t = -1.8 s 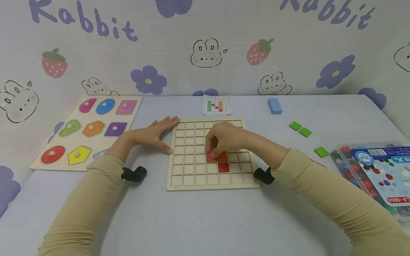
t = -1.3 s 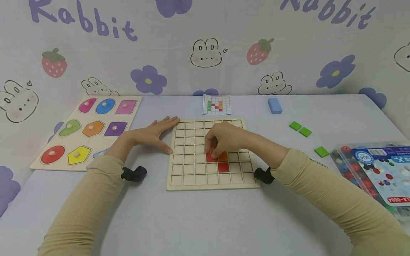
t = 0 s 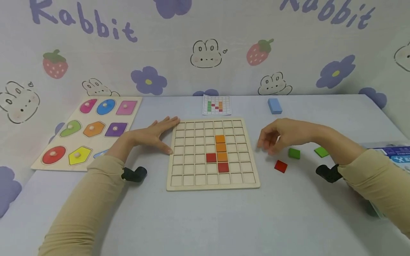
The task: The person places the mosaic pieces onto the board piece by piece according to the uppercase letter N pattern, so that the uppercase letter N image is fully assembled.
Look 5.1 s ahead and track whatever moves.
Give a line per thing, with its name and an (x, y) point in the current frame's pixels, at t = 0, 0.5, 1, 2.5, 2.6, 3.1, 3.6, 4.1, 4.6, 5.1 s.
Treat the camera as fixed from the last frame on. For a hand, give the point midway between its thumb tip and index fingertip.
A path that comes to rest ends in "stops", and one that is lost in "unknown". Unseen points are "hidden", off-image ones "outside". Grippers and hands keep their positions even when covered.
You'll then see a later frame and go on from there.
red square tile: (281, 166) (281, 166) (280, 166) (241, 144) (235, 142) (210, 138) (200, 144) (200, 148) stops
right hand: (263, 150) (273, 161) (276, 163) (239, 142) (234, 140) (212, 135) (203, 140) (203, 144) (204, 145) (205, 139)

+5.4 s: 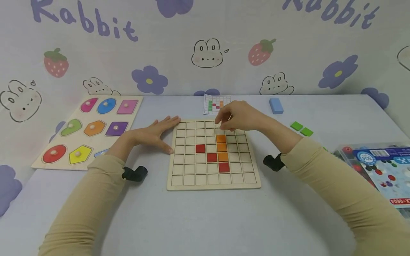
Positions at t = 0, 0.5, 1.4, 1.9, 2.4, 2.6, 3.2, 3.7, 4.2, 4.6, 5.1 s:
green square tile: (297, 126) (297, 126) (297, 126) (296, 127) (296, 127) (296, 127) (267, 123) (226, 126) (198, 131) (190, 136) (190, 140)
right hand: (222, 126) (260, 104) (285, 119) (285, 125) (285, 125) (284, 125) (263, 123) (227, 126) (202, 132) (194, 134) (194, 135)

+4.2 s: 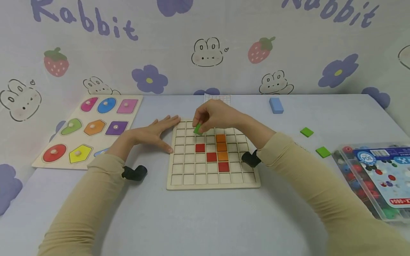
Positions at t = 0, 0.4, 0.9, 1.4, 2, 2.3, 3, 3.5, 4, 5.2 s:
green square tile: (198, 129) (190, 134) (190, 139) stops
right hand: (202, 131) (194, 133) (194, 134) (194, 135) (199, 129) (199, 129) (197, 132) (239, 110) (282, 111) (302, 134)

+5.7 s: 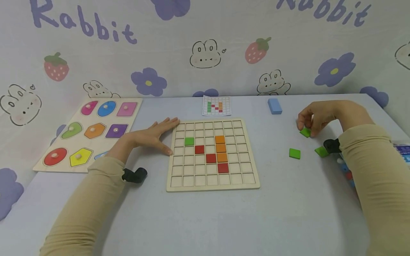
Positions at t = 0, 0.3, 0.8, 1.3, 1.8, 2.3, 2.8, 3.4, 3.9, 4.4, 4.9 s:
green square tile: (306, 132) (306, 132) (307, 132) (283, 116) (242, 118) (207, 131) (190, 140) (189, 149) stops
right hand: (301, 133) (302, 132) (302, 131) (275, 121) (238, 121) (210, 131) (194, 137) (194, 145) (193, 144) (209, 116) (259, 103)

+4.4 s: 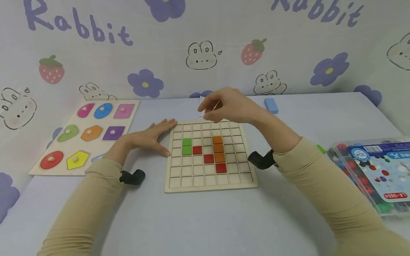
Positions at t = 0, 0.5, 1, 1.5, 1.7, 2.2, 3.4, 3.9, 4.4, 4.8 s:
green square tile: (291, 153) (291, 153) (291, 153) (291, 153) (291, 153) (289, 152) (285, 152) (252, 142) (220, 142) (200, 148)
right hand: (206, 117) (255, 103) (281, 123) (286, 147) (288, 148) (287, 148) (280, 147) (250, 139) (220, 139) (202, 145)

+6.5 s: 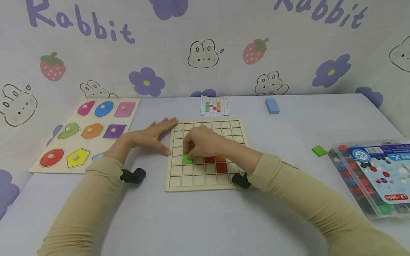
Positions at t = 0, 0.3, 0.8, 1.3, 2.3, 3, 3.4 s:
green square tile: (319, 151) (319, 151) (319, 151) (319, 151) (319, 151) (306, 148) (299, 147)
right hand: (192, 155) (192, 155) (194, 146) (233, 129) (295, 129) (297, 135) (288, 142)

